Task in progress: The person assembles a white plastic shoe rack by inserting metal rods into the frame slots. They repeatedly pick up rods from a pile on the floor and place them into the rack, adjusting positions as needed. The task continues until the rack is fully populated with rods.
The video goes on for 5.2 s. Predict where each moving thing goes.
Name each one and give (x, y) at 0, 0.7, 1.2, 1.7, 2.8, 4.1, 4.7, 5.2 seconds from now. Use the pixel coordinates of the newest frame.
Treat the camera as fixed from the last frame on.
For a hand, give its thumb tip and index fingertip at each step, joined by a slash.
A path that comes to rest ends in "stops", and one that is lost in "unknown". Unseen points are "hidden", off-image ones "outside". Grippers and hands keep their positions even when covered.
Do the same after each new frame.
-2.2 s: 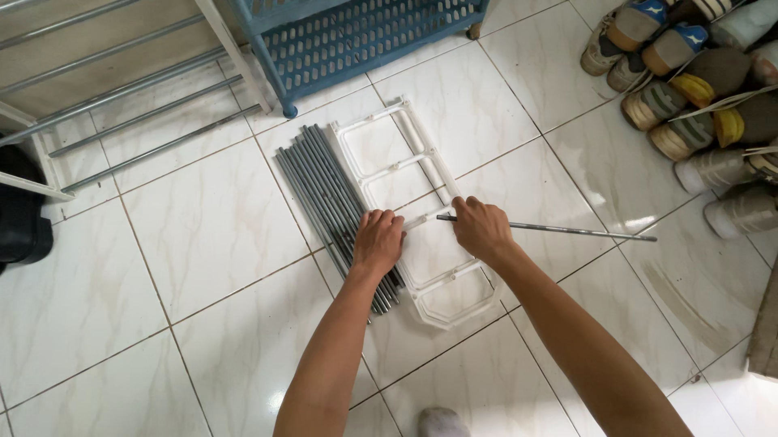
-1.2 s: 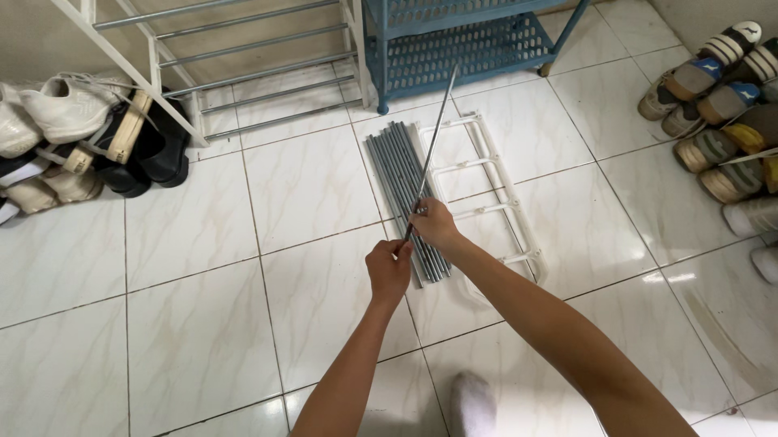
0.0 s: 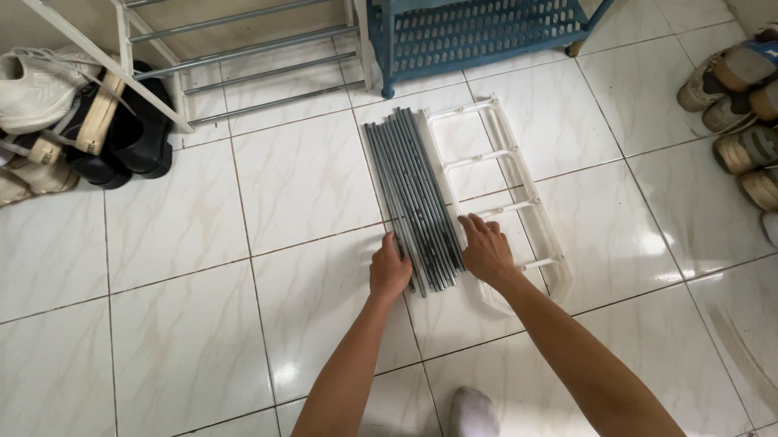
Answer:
white shoe rack with metal rods: (231, 42) (231, 42) (231, 42) (231, 42) (231, 42) (214, 20) (232, 104) (234, 145)
left hand: (405, 257)/(388, 233) (414, 233)/(404, 211) (407, 240)/(399, 219) (340, 243)/(341, 223) (158, 139)/(155, 121) (211, 129)/(212, 110) (167, 182)/(137, 154) (212, 234)/(217, 225)
right hand: (474, 251)/(464, 216) (463, 230)/(463, 207) (459, 229)/(463, 201) (383, 253)/(379, 223) (249, 74)/(230, 16) (289, 81)/outside (321, 171)/(268, 105) (304, 254)/(282, 204)

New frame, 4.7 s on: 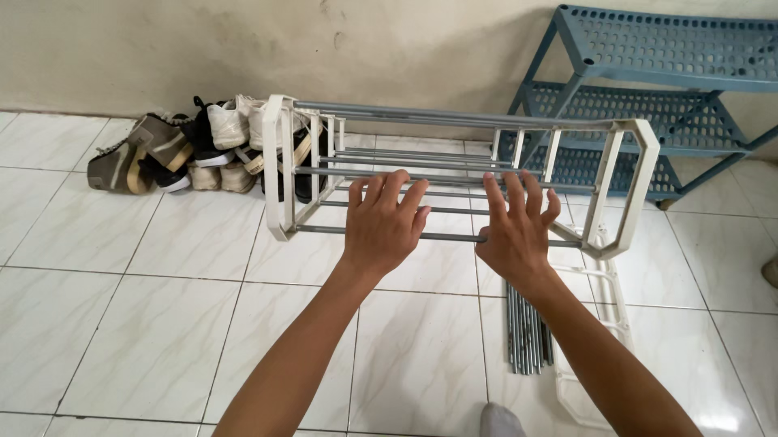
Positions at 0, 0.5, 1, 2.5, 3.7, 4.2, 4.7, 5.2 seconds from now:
white shoe rack with metal rods: (444, 170) (415, 199) (416, 214) (415, 224) (414, 240) (417, 241) (420, 246) (422, 247)
gray metal rod: (452, 118) (452, 118) (452, 118) (416, 301) (418, 329) (424, 328) (429, 331) (429, 332)
left hand: (425, 208)/(422, 186) (399, 252)/(403, 247) (398, 292)/(402, 289) (433, 309)/(429, 295) (492, 341)/(481, 328) (493, 333)/(472, 327) (497, 336)/(473, 332) (482, 342)/(465, 334)
right hand: (493, 230)/(489, 178) (449, 291)/(450, 247) (476, 302)/(455, 287) (526, 311)/(539, 282) (527, 326)/(530, 321) (527, 325)/(530, 321) (527, 328)/(531, 324) (533, 331)/(537, 326)

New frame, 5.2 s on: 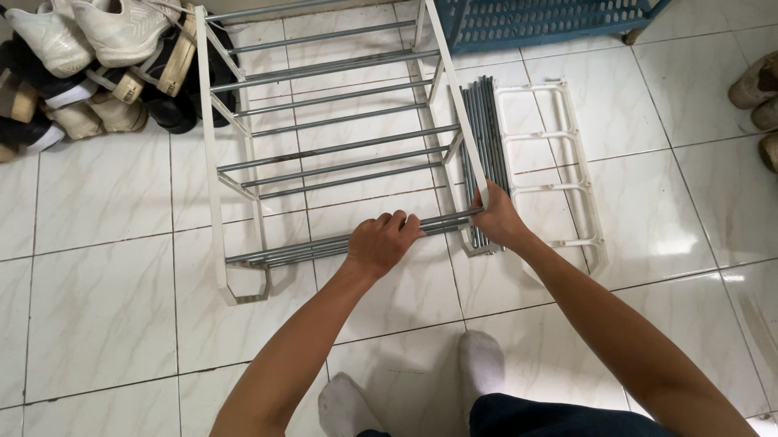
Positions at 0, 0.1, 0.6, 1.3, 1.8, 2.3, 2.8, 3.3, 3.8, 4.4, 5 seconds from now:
white shoe rack with metal rods: (340, 143) (342, 143) (336, 151) (339, 143) (339, 145) (337, 146) (339, 143) (334, 139) (316, 142) (311, 157) (308, 157)
left hand: (422, 233)/(404, 228) (422, 227)/(405, 226) (417, 230)/(402, 236) (424, 228)/(407, 224) (426, 222)/(406, 224) (428, 220)/(403, 229) (429, 223)/(401, 230) (424, 216)/(403, 220) (272, 208)/(265, 198) (216, 273)/(199, 239) (218, 268)/(199, 239)
right hand: (477, 210)/(480, 204) (478, 212)/(479, 204) (472, 211)/(476, 205) (483, 219)/(487, 160) (483, 215)/(484, 156) (482, 215)/(484, 155) (485, 216)/(485, 156) (464, 220)/(462, 163) (311, 224)/(300, 186) (239, 269)/(232, 253) (237, 266)/(244, 258)

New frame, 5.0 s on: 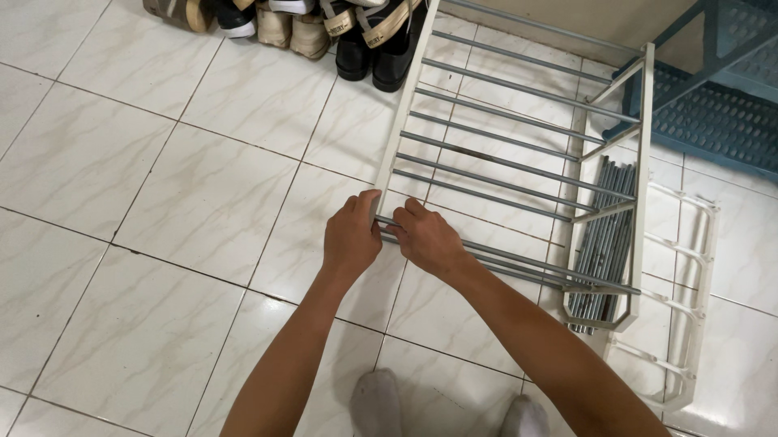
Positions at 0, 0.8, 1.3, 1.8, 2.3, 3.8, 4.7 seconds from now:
gray metal rod: (506, 255) (512, 253) (513, 260) (516, 257) (518, 258) (562, 224) (382, 111)
left hand: (374, 223)/(376, 191) (378, 227)/(379, 195) (379, 227)/(380, 197) (379, 229)/(381, 198) (380, 229)/(380, 198) (402, 233)/(398, 201) (350, 201)/(347, 209)
right hand: (392, 230)/(400, 226) (395, 229)/(405, 229) (398, 231)/(411, 234) (414, 239)/(427, 237) (414, 235)/(435, 237) (460, 221)/(460, 222) (376, 196)/(391, 148)

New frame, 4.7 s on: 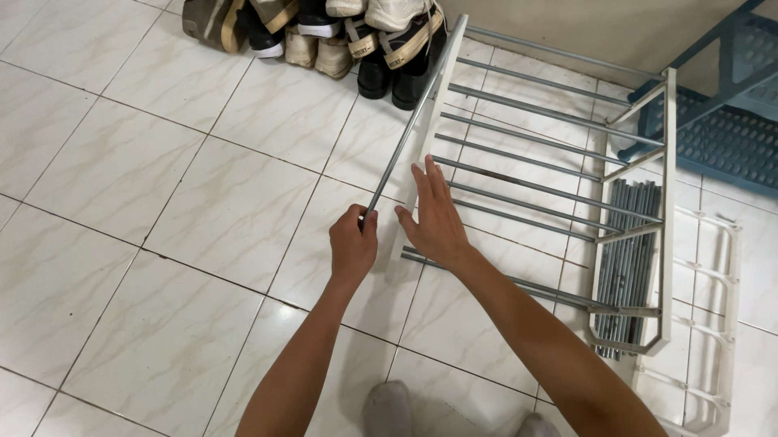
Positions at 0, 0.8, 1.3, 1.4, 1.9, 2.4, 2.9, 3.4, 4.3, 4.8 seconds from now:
white shoe rack with metal rods: (541, 188) (538, 179) (543, 187) (543, 187) (537, 196) (533, 214) stops
gray metal rod: (407, 131) (366, 189) stops
gray metal rod with dark mark: (545, 189) (545, 189) (545, 189) (545, 189) (545, 206) (539, 225) (534, 232) (534, 234) stops
left hand: (373, 214)/(370, 222) (351, 233)/(345, 230) (388, 202)/(381, 195) (413, 197)/(405, 187) (419, 208)/(409, 179) (417, 210)/(405, 183) (413, 209)/(406, 185) (412, 215)/(406, 185) (408, 214)/(406, 186) (405, 215)/(407, 186)
right hand: (399, 210)/(416, 166) (405, 207)/(410, 177) (463, 199)/(473, 171) (485, 199)/(493, 171) (489, 214)/(488, 189) (483, 223)/(481, 210) (430, 218)/(433, 207) (432, 211)/(436, 213) (433, 213)/(430, 215) (429, 211)/(436, 213)

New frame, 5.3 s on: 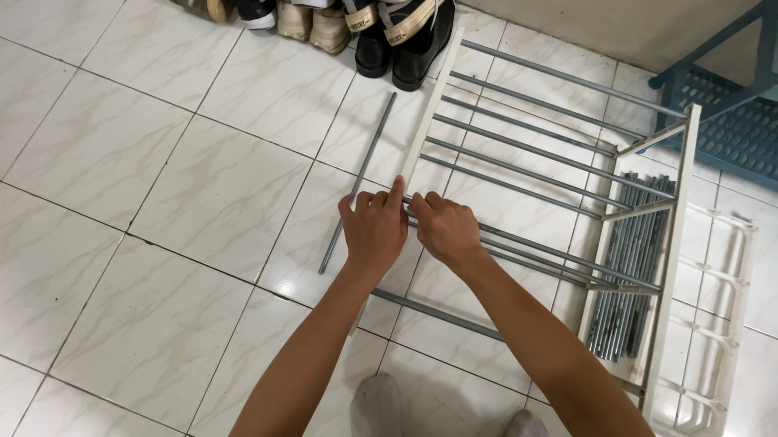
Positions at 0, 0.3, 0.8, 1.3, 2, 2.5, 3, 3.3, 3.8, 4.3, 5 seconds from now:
white shoe rack with metal rods: (530, 216) (529, 217) (529, 219) (528, 221) (526, 228) (529, 224) (535, 225) (540, 228) (546, 230) (553, 231) (553, 229)
left hand: (399, 211)/(399, 179) (398, 211)/(398, 179) (399, 207)/(397, 182) (396, 212)/(398, 182) (397, 207)/(394, 173) (531, 259)/(561, 235) (602, 276)/(608, 271) (607, 275)/(610, 273) (634, 294)/(608, 282) (597, 273)/(605, 274) (617, 286)/(596, 278)
right hand: (420, 209)/(418, 205) (419, 205)/(422, 209) (411, 208)/(410, 202) (410, 208)/(410, 205) (435, 219)/(442, 215) (588, 275)/(590, 240) (646, 304)/(681, 268) (657, 309)/(665, 276) (660, 309)/(674, 278) (679, 316)/(715, 263) (674, 315)/(711, 262)

